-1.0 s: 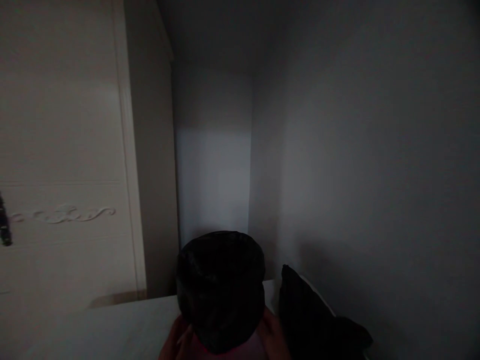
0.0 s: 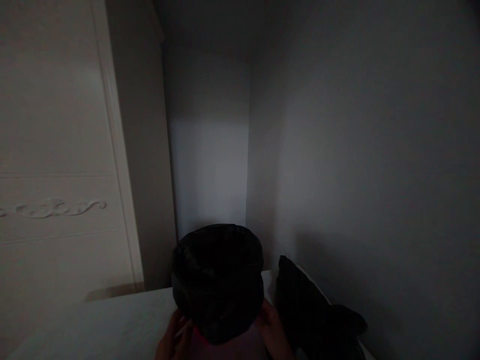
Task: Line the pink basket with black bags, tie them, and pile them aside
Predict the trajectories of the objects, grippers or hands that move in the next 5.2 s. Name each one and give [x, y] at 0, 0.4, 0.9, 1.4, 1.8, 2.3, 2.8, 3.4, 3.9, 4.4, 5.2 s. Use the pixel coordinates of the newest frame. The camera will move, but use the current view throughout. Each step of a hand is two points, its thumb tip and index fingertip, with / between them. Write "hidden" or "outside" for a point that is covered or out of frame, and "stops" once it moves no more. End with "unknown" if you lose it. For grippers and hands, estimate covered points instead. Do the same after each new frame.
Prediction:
empty black trash bag: [217, 281] [217, 281] [217, 281] [217, 281] [217, 281] [217, 281] [217, 281] [217, 281] [219, 279] [220, 269] [220, 261]
left hand: [189, 320]/[189, 305] [189, 320]/[189, 305] [190, 319]/[189, 305] [189, 321]/[188, 305] [190, 319]/[189, 305] [189, 321]/[189, 306] [189, 320]/[190, 305] [182, 317]/[179, 302] [206, 333]/[196, 308] [200, 311]/[216, 282] [191, 302]/[224, 279]
right hand: [248, 311]/[245, 298] [248, 313]/[246, 300] [250, 313]/[247, 299] [248, 311]/[245, 300] [249, 313]/[246, 301] [249, 311]/[246, 300] [249, 313]/[247, 301] [250, 311]/[247, 299] [245, 314]/[242, 303] [273, 277]/[259, 282] [263, 262]/[266, 248]

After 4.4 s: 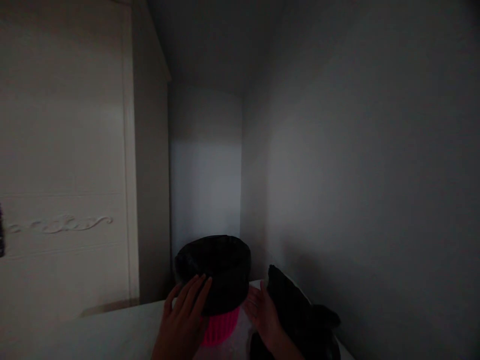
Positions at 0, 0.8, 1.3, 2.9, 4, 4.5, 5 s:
empty black trash bag: [215, 274] [215, 266] [216, 261] [199, 245] hidden hidden [59, 357]
filled black trash bag: [301, 319] [301, 319] [301, 319] [301, 319] [301, 319] [306, 332] [307, 319]
left hand: [198, 307]/[212, 281] [191, 300]/[218, 281] [202, 289]/[215, 275] [220, 283]/[217, 259] unknown
right hand: [261, 282]/[249, 289] [250, 265]/[254, 255] [250, 260]/[252, 249] [219, 196]/[214, 187] [221, 217]/[214, 206] [287, 323]/[274, 289] [299, 292]/[294, 288]

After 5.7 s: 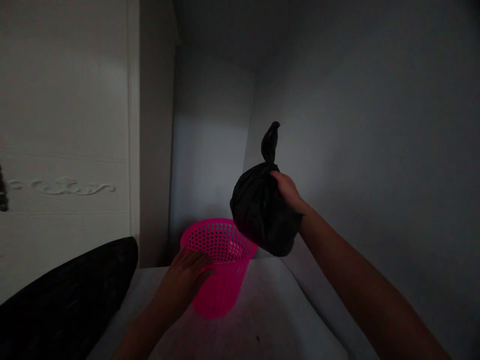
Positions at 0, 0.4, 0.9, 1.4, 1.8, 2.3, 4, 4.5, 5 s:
filled black trash bag: [264, 208] [228, 234] [228, 239] [227, 244] [226, 244] [223, 247] [211, 269] [203, 273] [222, 272]
left hand: [211, 269]/[214, 267] [213, 275]/[218, 268] [217, 228]/[218, 221] [218, 214]/[224, 211] [220, 219]/[223, 221] unknown
right hand: [267, 172]/[265, 178] [231, 202]/[231, 200] [221, 221]/[224, 221] [233, 221]/[231, 222] [243, 220]/[237, 222] [238, 228]/[232, 227] [279, 273]/[282, 269] [274, 265]/[266, 262] [270, 257]/[267, 251]

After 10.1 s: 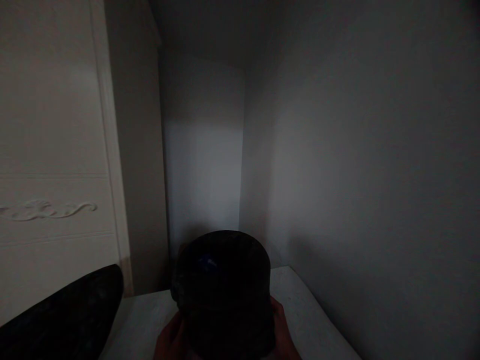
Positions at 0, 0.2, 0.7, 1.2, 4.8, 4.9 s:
left hand: [189, 313]/[195, 305] [189, 314]/[193, 305] [188, 314]/[194, 307] [191, 313]/[194, 309] [183, 327]/[181, 307] [181, 328]/[180, 309]
right hand: [257, 300]/[252, 303] [256, 300]/[251, 304] [256, 301]/[250, 301] [257, 298]/[250, 301] [261, 296]/[257, 288] [261, 296]/[257, 289]

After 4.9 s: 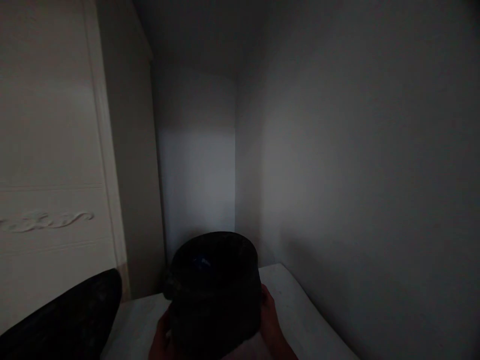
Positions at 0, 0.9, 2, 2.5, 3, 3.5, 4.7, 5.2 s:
filled black trash bag: [215, 294] [213, 281] [219, 262] [214, 259] [197, 270] [208, 255] [223, 264] [214, 262]
left hand: [178, 324]/[176, 307] [189, 313]/[179, 285] [185, 271]/[184, 261] [184, 276]/[188, 257] [186, 276]/[189, 258] [176, 267]/[176, 249] [200, 261]/[191, 220] [199, 234]/[203, 229]

